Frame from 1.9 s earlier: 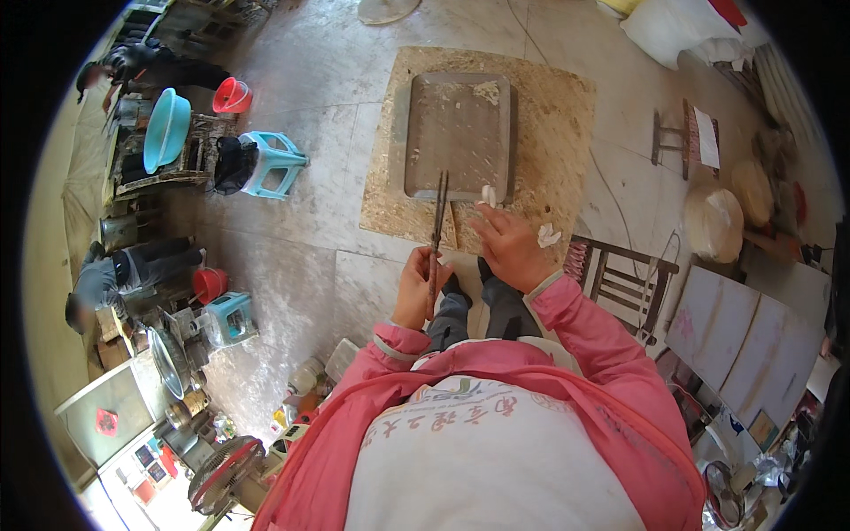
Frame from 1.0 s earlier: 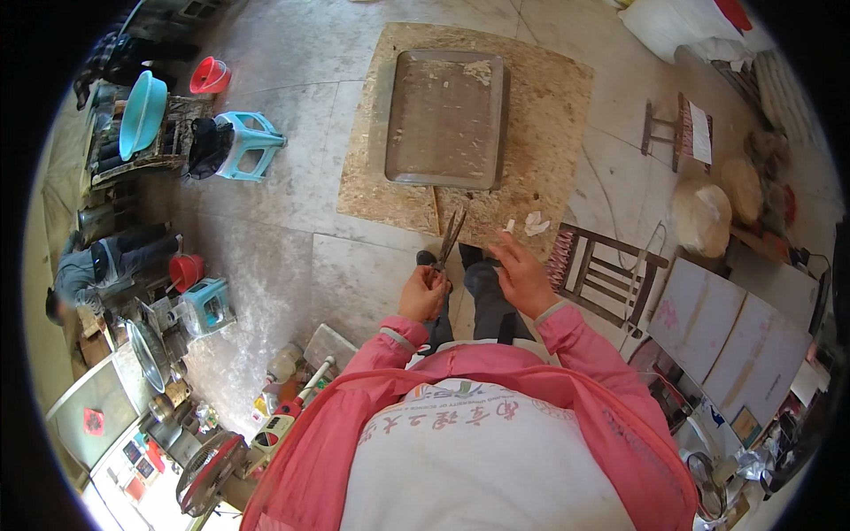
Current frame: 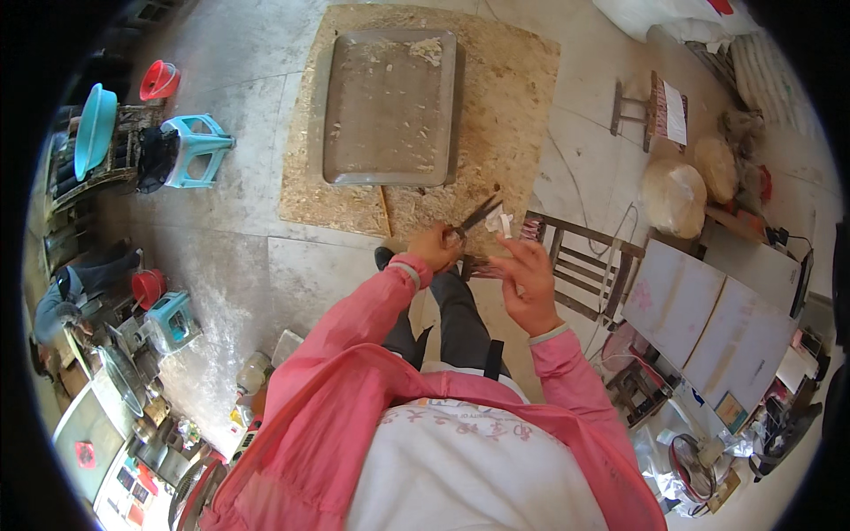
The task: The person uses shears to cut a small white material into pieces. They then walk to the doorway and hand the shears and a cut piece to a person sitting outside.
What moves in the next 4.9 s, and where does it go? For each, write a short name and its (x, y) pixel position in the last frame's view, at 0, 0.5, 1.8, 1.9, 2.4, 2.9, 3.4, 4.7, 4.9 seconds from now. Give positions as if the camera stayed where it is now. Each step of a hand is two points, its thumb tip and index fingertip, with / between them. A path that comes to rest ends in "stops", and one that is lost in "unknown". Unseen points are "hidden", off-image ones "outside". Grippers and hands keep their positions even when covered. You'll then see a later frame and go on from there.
large metal shears: (462, 230) (348, 302) (112, 416) (106, 404) (90, 372) (84, 369) (85, 375) (70, 354) (68, 354)
small white tape roll: (505, 227) (357, 255) (107, 396) (102, 383) (88, 357) (82, 353) (81, 355) (69, 332) (68, 331)
left hand: (457, 248)/(447, 230) (353, 320)/(353, 317) (108, 405)/(113, 403) (101, 390)/(107, 389) (88, 357)/(91, 362) (82, 355)/(85, 360) (80, 359)/(83, 361) (69, 335)/(68, 341) (67, 335)/(66, 340)
right hand: (512, 273)/(500, 255) (433, 229)/(415, 206) (100, 383)/(92, 382) (98, 374)/(91, 375) (84, 349)/(78, 354) (79, 348)/(73, 351) (75, 349)/(72, 355) (65, 330)/(62, 334) (65, 327)/(61, 333)

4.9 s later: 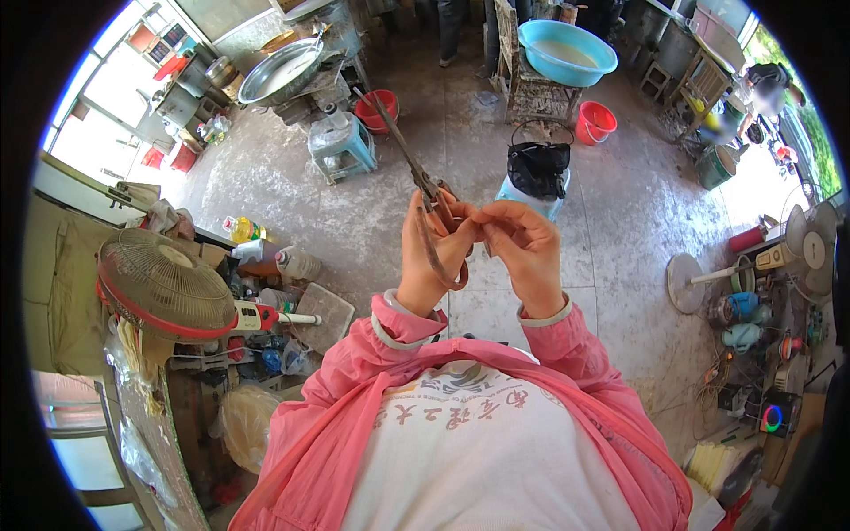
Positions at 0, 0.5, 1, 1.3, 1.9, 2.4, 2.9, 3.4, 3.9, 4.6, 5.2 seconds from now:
large metal shears: (430, 194) (431, 201) (454, 198) (460, 198) (464, 197) (467, 195) (469, 185) (468, 186) (454, 196) (478, 238) (451, 241)
small white tape roll: (487, 246) (495, 249) (510, 252) (516, 258) (521, 261) (522, 255) (517, 248) (514, 246) (539, 211) (570, 192) (575, 185)
left hand: (471, 220)/(461, 211) (484, 225)/(465, 217) (495, 233)/(476, 216) (504, 232)/(485, 214) (506, 236)/(486, 222) (512, 232)/(490, 219) (509, 232)/(492, 208) (504, 228)/(485, 205) (485, 234)/(471, 223) (484, 271)/(471, 257) (463, 277)/(447, 259)
right hand: (490, 229)/(483, 215) (497, 240)/(491, 225) (509, 246)/(507, 228) (517, 250)/(513, 234) (526, 249)/(525, 234) (523, 248)/(522, 229) (522, 248)/(525, 221) (525, 252)/(531, 210) (567, 220)/(561, 187) (611, 193)/(599, 167) (611, 176)/(610, 161)

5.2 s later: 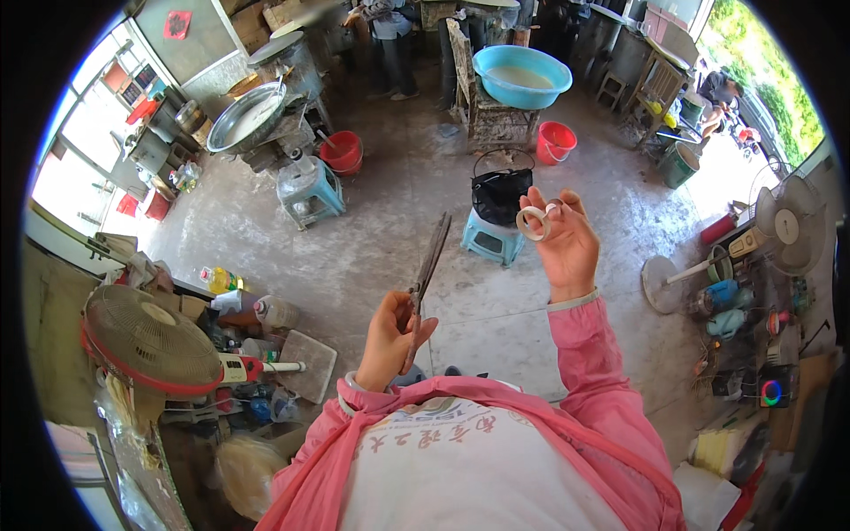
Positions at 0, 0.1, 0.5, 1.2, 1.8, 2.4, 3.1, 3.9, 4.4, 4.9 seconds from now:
large metal shears: (420, 289) (405, 290) (391, 263) (394, 201) (607, 159) (669, 134) (692, 112) (723, 113) (748, 129) (746, 121)
small white tape roll: (533, 223) (534, 224) (511, 220) (469, 207) (672, 178) (698, 161) (704, 161) (733, 159) (758, 168) (763, 150)
left hand: (434, 323)/(418, 306) (420, 320)/(404, 308) (406, 294)/(395, 284) (402, 235)/(392, 229) (593, 193)/(588, 178) (660, 159)/(653, 146) (684, 123)/(681, 120) (716, 120)/(715, 117) (743, 136)/(741, 133) (744, 128)/(741, 123)
right hand: (567, 209)/(564, 194) (557, 205)/(558, 190) (522, 200)/(526, 189) (472, 196)/(470, 189) (687, 182)/(688, 175) (709, 164)/(711, 161) (706, 158)/(707, 158) (736, 159)/(736, 159) (760, 168)/(760, 168) (765, 150)/(765, 149)

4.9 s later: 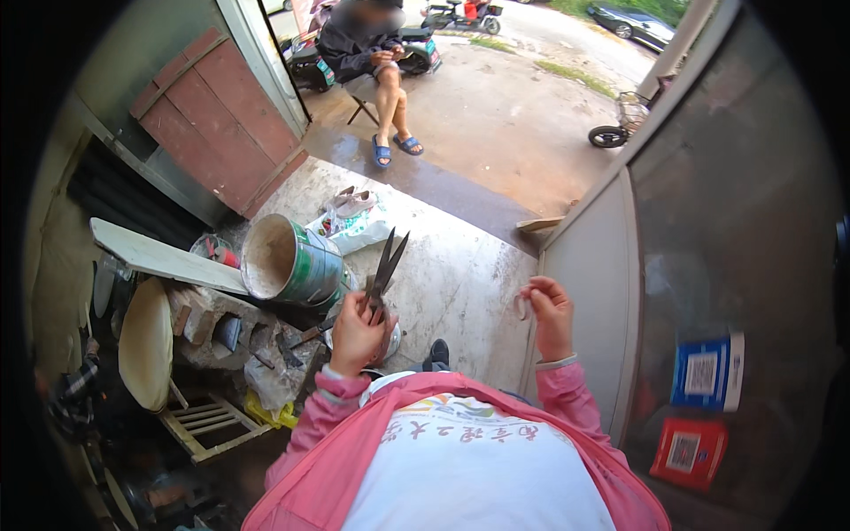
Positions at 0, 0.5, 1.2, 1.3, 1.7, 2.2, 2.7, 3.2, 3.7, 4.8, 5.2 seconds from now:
large metal shears: (376, 292) (422, 109) (403, 45) (402, 43) (401, 39) (396, 39) (392, 34) (373, 14) stops
small white tape roll: (522, 307) (533, 138) (469, 49) (465, 45) (456, 38) (448, 31) (436, 29) (420, 28) (412, 38) stops
left hand: (396, 316)/(372, 300) (417, 143)/(401, 130) (400, 67)/(391, 61) (399, 65)/(392, 60) (396, 62)/(391, 56) (390, 60)/(385, 58) (387, 59)/(382, 56) (427, 32)/(422, 30) (416, 39)/(414, 41) (422, 36)/(423, 37) (419, 40)/(421, 41)
right hand: (534, 291)/(532, 281) (543, 132)/(540, 127) (478, 45)/(476, 43) (475, 42)/(473, 40) (465, 35)/(463, 34) (456, 28)/(455, 28) (446, 24)/(445, 24) (429, 24)/(427, 24) (418, 30)/(417, 31) stops

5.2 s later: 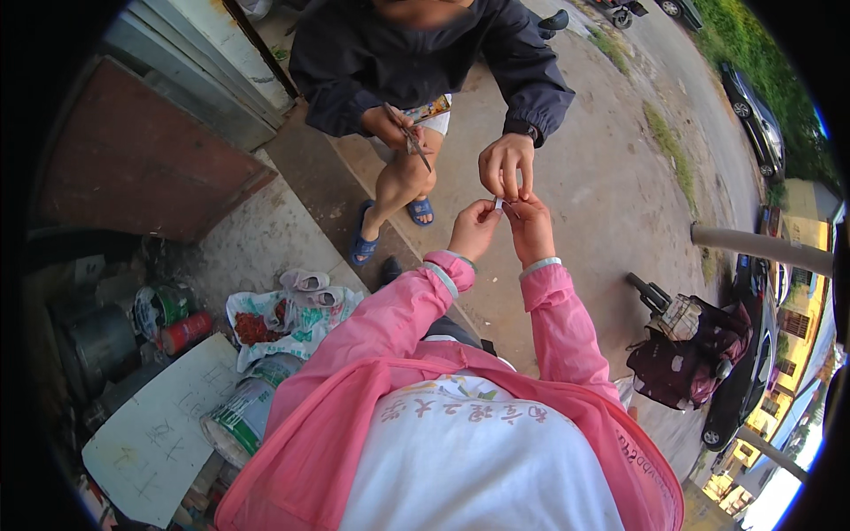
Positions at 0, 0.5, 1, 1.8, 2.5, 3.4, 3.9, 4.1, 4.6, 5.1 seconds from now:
small white tape roll: (498, 204) (465, 200) (448, 197) (467, 180) (463, 180) (459, 185) stops
left hand: (499, 210)/(501, 212) (465, 203)/(467, 204) (451, 200)/(454, 202) (467, 179)/(469, 185) (460, 182)/(462, 187) (453, 179)/(457, 190) stops
right hand: (515, 205)/(511, 186) (479, 199)/(475, 183) (470, 188)/(464, 173) (498, 174)/(492, 154) (495, 179)/(488, 156) (490, 183)/(483, 162) stops

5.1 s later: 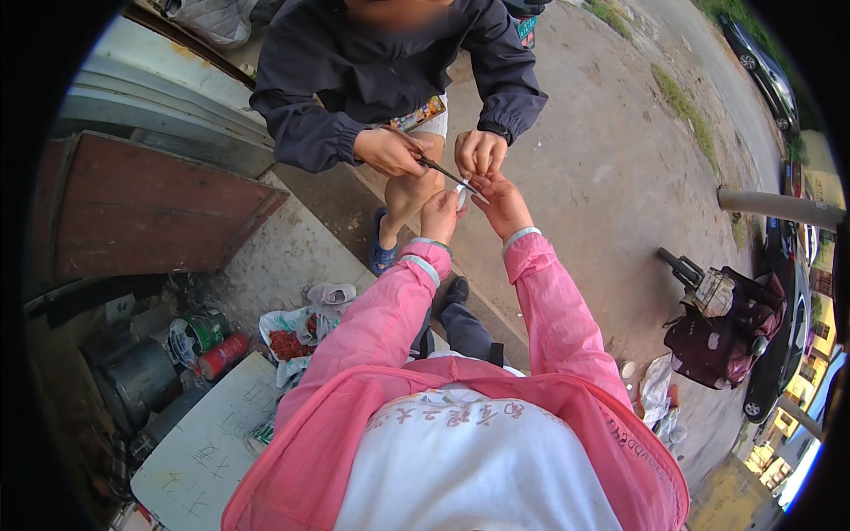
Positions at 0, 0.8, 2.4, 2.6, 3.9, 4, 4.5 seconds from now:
large metal shears: (428, 162) (428, 162) (428, 162) (428, 162) (341, 269) (351, 268) (367, 242)
small white tape roll: (460, 198) (431, 238) (351, 512) (352, 519) hidden hidden hidden
left hand: (452, 189)/(459, 200) (439, 233)/(442, 233) (360, 504)/(345, 502) (359, 513)/(346, 510) (431, 437)/(430, 432) (440, 431)/(439, 427) (436, 441)/(436, 436)
right hand: (486, 189)/(475, 167) (499, 218)/(487, 192) (401, 515)/(353, 507) (393, 525)/(348, 520) (364, 248)/(360, 227) (360, 248)/(361, 233) (363, 230)/(362, 232)

